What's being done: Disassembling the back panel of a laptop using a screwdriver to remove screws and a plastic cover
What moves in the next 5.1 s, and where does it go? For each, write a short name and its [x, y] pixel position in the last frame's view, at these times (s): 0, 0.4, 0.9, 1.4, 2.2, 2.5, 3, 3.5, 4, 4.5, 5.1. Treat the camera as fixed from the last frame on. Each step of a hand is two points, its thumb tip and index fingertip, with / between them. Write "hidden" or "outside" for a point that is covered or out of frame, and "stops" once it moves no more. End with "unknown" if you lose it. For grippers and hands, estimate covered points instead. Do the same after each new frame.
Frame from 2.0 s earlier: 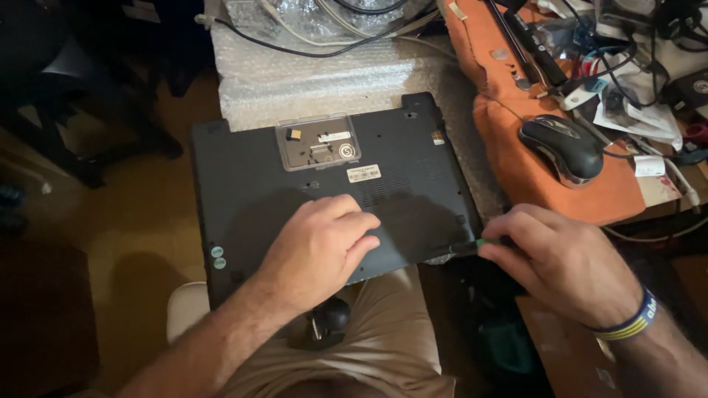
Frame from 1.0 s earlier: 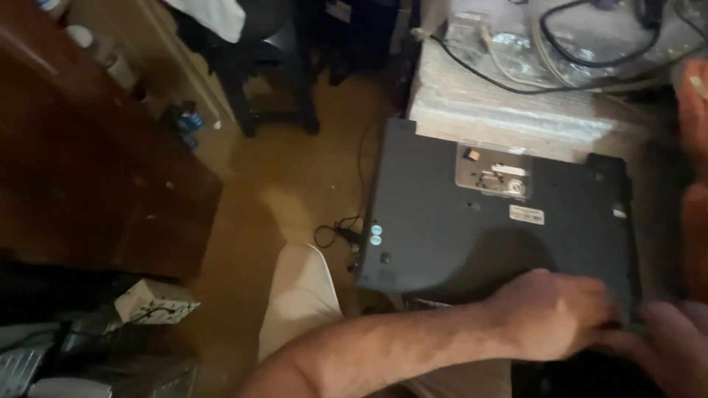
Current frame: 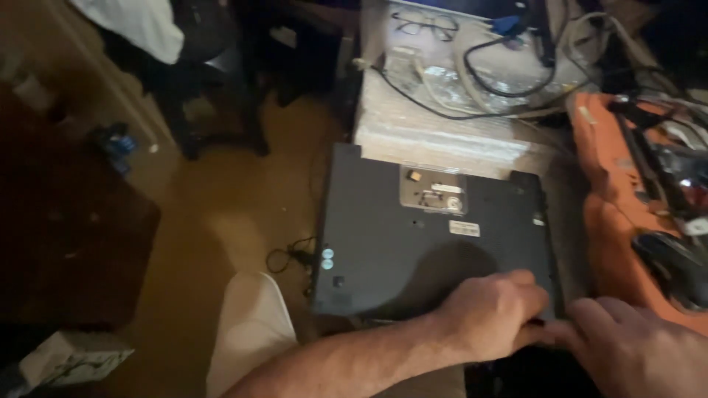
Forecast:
green and black screwdriver: hidden hidden [564, 329] [570, 333] [570, 320] [593, 309] [594, 303] [621, 278] [615, 274] [607, 278] [614, 308]
left hand: [554, 335]/[533, 318] [568, 340]/[533, 320] [539, 376]/[507, 345] [473, 349]/[422, 360] [481, 326]/[456, 319] [493, 315]/[489, 296] [514, 298]/[508, 285] [453, 212]/[436, 221] [420, 218]/[412, 203] [369, 232]/[366, 218] [350, 251]/[349, 238]
right hand: [551, 337]/[573, 324] [573, 358]/[576, 343] [558, 345]/[572, 320] [566, 350]/[570, 322] [587, 339]/[577, 315] [603, 325]/[607, 301] [609, 320]/[610, 296] [634, 289]/[643, 269] [620, 285]/[629, 267] [610, 288]/[619, 271] [587, 281]/[608, 269]

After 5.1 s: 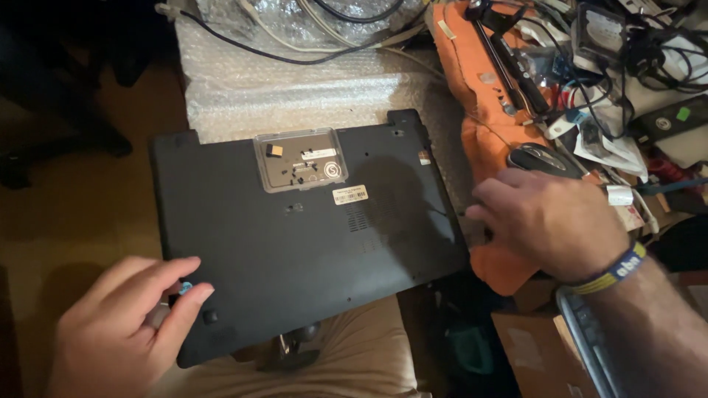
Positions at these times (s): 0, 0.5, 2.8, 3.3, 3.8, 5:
green and black screwdriver: [503, 236] [512, 261] hidden hidden [502, 244] hidden
left hand: [204, 283]/[196, 267] [160, 323]/[162, 295] [212, 361]/[168, 311] [203, 364]/[163, 315] [109, 293]/[131, 300] [201, 361]/[159, 309]
right hand: [475, 217]/[491, 199] [521, 264]/[528, 255] unknown

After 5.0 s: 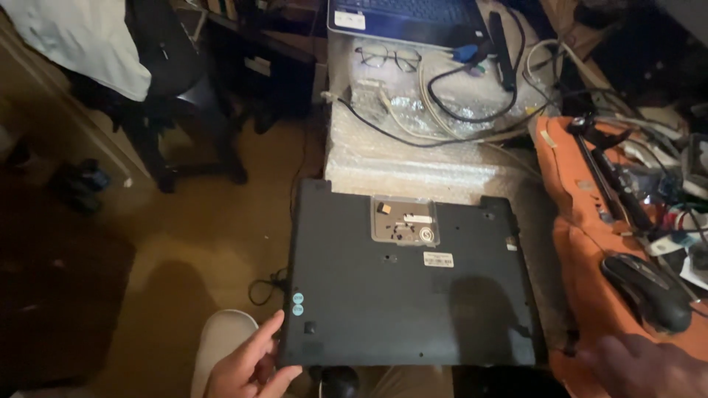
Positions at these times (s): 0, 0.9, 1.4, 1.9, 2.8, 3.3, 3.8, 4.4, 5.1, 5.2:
green and black screwdriver: hidden hidden [577, 341] [591, 340] [586, 340] [581, 314] [531, 272] [534, 274] [364, 355] [349, 355]
left hand: [294, 370]/[278, 313] [286, 365]/[272, 309] [276, 372]/[257, 318] [268, 377]/[255, 322] [239, 385]/[233, 312] [339, 324]/[337, 298] [448, 288]/[443, 266] [407, 225]/[403, 200] [277, 374]/[268, 319] [280, 375]/[276, 329]
right hand: [600, 374]/[607, 357] [587, 367]/[601, 344] [591, 355]/[601, 339] [590, 357]/[604, 335] [608, 357]/[601, 340] [601, 331]/[600, 307] [554, 288]/[556, 265] [555, 286]/[561, 264] [380, 372]/[381, 343] [362, 373]/[366, 342]

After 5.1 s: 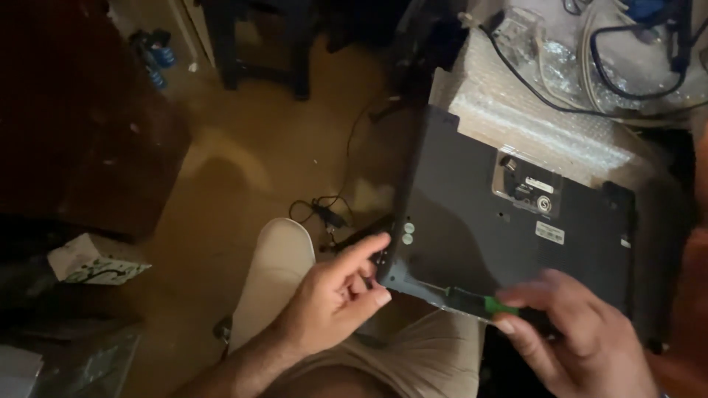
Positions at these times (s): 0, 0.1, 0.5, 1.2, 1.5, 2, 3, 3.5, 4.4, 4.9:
green and black screwdriver: [485, 303] [468, 299] [449, 290] hidden hidden hidden hidden [422, 286] [468, 281] [657, 308]
left hand: [383, 293]/[386, 240] [385, 296]/[393, 252] [385, 291]/[393, 255] [419, 297]/[428, 282] [433, 304]/[425, 258] [416, 298]/[432, 283] [437, 315]/[453, 278] [372, 277]/[406, 264] [413, 285]/[410, 273] [499, 217]/[493, 217]
right hand: [502, 324]/[507, 297] [483, 319]/[489, 291] [464, 311]/[468, 283] [411, 288]/[427, 280] [414, 292]/[431, 279] [426, 287]/[407, 285] [419, 295]/[419, 292] [425, 297]/[432, 276] [477, 291]/[477, 273] [674, 331]/[692, 306]

